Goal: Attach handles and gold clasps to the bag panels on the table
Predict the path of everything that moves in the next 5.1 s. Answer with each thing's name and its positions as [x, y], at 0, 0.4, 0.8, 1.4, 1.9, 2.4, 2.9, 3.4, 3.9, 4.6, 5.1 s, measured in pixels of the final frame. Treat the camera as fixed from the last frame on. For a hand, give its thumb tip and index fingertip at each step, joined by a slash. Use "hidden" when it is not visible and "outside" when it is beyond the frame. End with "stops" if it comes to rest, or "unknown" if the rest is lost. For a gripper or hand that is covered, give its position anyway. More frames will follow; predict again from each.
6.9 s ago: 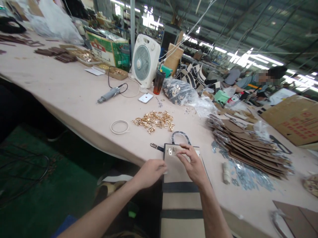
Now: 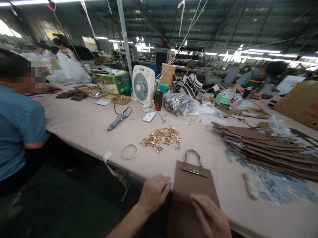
gold clasp: hidden hidden [160, 148] [166, 159] [174, 171] [175, 173] [175, 171] [175, 171] [174, 171] hidden hidden
left hand: [169, 183]/[171, 180] [158, 163]/[161, 162] [158, 164]/[160, 162] [166, 161]/[166, 157] [176, 172]/[176, 168] [177, 173]/[177, 171] [175, 171]/[176, 170] [174, 171]/[175, 168] [175, 175]/[176, 171] [134, 162]/[139, 161] [130, 158]/[132, 155]
right hand: [193, 198]/[188, 190] [166, 152]/[163, 148] [162, 147]/[161, 146] [167, 161]/[166, 159] [176, 174]/[173, 171] [177, 175]/[175, 175] [177, 175]/[177, 174] [177, 175]/[177, 171] [177, 175]/[175, 172] [156, 167]/[154, 162] [137, 157]/[135, 154]

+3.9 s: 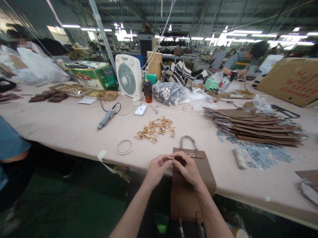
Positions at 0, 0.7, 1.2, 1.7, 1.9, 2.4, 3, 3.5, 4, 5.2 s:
white tape roll: [124, 146] [124, 146] [124, 146] [127, 150] [126, 152] [128, 151] stops
gold clasp: [171, 157] hidden hidden hidden hidden hidden hidden hidden [165, 164] [174, 171]
left hand: [172, 161]/[172, 157] [130, 155]/[135, 154] [125, 152]/[127, 149] [136, 154]/[137, 150] [139, 154]/[141, 154] [141, 154]/[143, 154] [141, 153]/[143, 150] [154, 155]/[157, 153] [173, 162]/[174, 163] [181, 174]/[183, 171]
right hand: [174, 161]/[172, 158] [152, 156]/[150, 152] [133, 150]/[130, 148] [142, 156]/[139, 155] [143, 155]/[140, 155] [144, 155]/[141, 153] [144, 156]/[142, 152] [167, 156]/[168, 151] [177, 163]/[178, 157] [188, 168]/[186, 172]

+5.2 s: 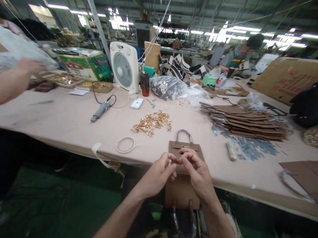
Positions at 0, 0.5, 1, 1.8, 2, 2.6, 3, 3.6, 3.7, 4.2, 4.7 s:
gold clasp: [169, 162] [175, 164] [172, 167] [176, 176] [177, 177] [177, 175] [183, 172] [190, 166] [190, 167] [195, 164] [198, 143]
left hand: [177, 164]/[178, 162] [181, 168]/[181, 178] [180, 168]/[185, 173] [186, 187]/[189, 171] [187, 188]/[190, 173] [186, 184]/[190, 168] [190, 184]/[189, 160] [188, 170]/[193, 163] [188, 170]/[193, 163] [184, 160]/[183, 150] [186, 158]/[184, 156]
right hand: [184, 159]/[182, 163] [178, 162]/[177, 168] [178, 164]/[176, 168] [179, 174]/[173, 173] [178, 176]/[173, 177] [181, 174]/[175, 172] [188, 168]/[185, 168] [195, 167]/[190, 161] [192, 168]/[189, 161] [196, 164]/[195, 161] [198, 146]/[197, 142]

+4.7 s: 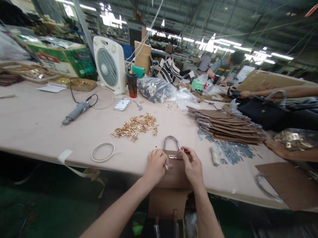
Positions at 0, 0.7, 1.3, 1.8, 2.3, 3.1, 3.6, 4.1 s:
gold clasp: [182, 150] [179, 156] [174, 157] [175, 156] [175, 156] [174, 157] [172, 158] [169, 159]
left hand: [170, 165]/[167, 163] [167, 156]/[163, 160] [168, 153]/[169, 152] [166, 151]/[165, 149] [166, 152]/[166, 151] [166, 152]/[166, 152] [165, 153]/[166, 152] [159, 154]/[162, 156]
right hand: [182, 153]/[181, 148] [179, 157]/[176, 154] [177, 159]/[174, 155] [179, 160]/[174, 152] [178, 160]/[173, 154] [176, 160]/[172, 154] [177, 170]/[169, 154] [173, 160]/[173, 150]

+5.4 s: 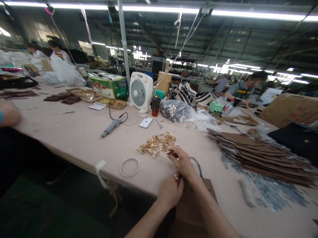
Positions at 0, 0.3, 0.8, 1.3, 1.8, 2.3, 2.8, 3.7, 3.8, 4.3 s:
gold clasp: [168, 153] [190, 167] [190, 177] [188, 177] [185, 176] [182, 179] hidden hidden hidden hidden
gold clasp: hidden hidden hidden hidden hidden hidden [155, 156] [167, 158] [173, 157] [187, 178]
left hand: [182, 178]/[183, 177] [181, 171]/[182, 168] [183, 173]/[183, 174] [182, 174]/[184, 174] [183, 176]/[185, 171] [180, 173]/[183, 176] [178, 176]/[181, 178] [181, 177]/[183, 180] [180, 176]/[183, 175] [187, 184]/[188, 174]
right hand: [169, 155]/[168, 152] [192, 169]/[191, 169] [193, 184]/[189, 178] [190, 181]/[189, 178] [187, 180]/[185, 176] [183, 182]/[181, 174] [158, 155]/[155, 156] [167, 161]/[165, 162] [171, 161]/[170, 157] [190, 183]/[189, 176]

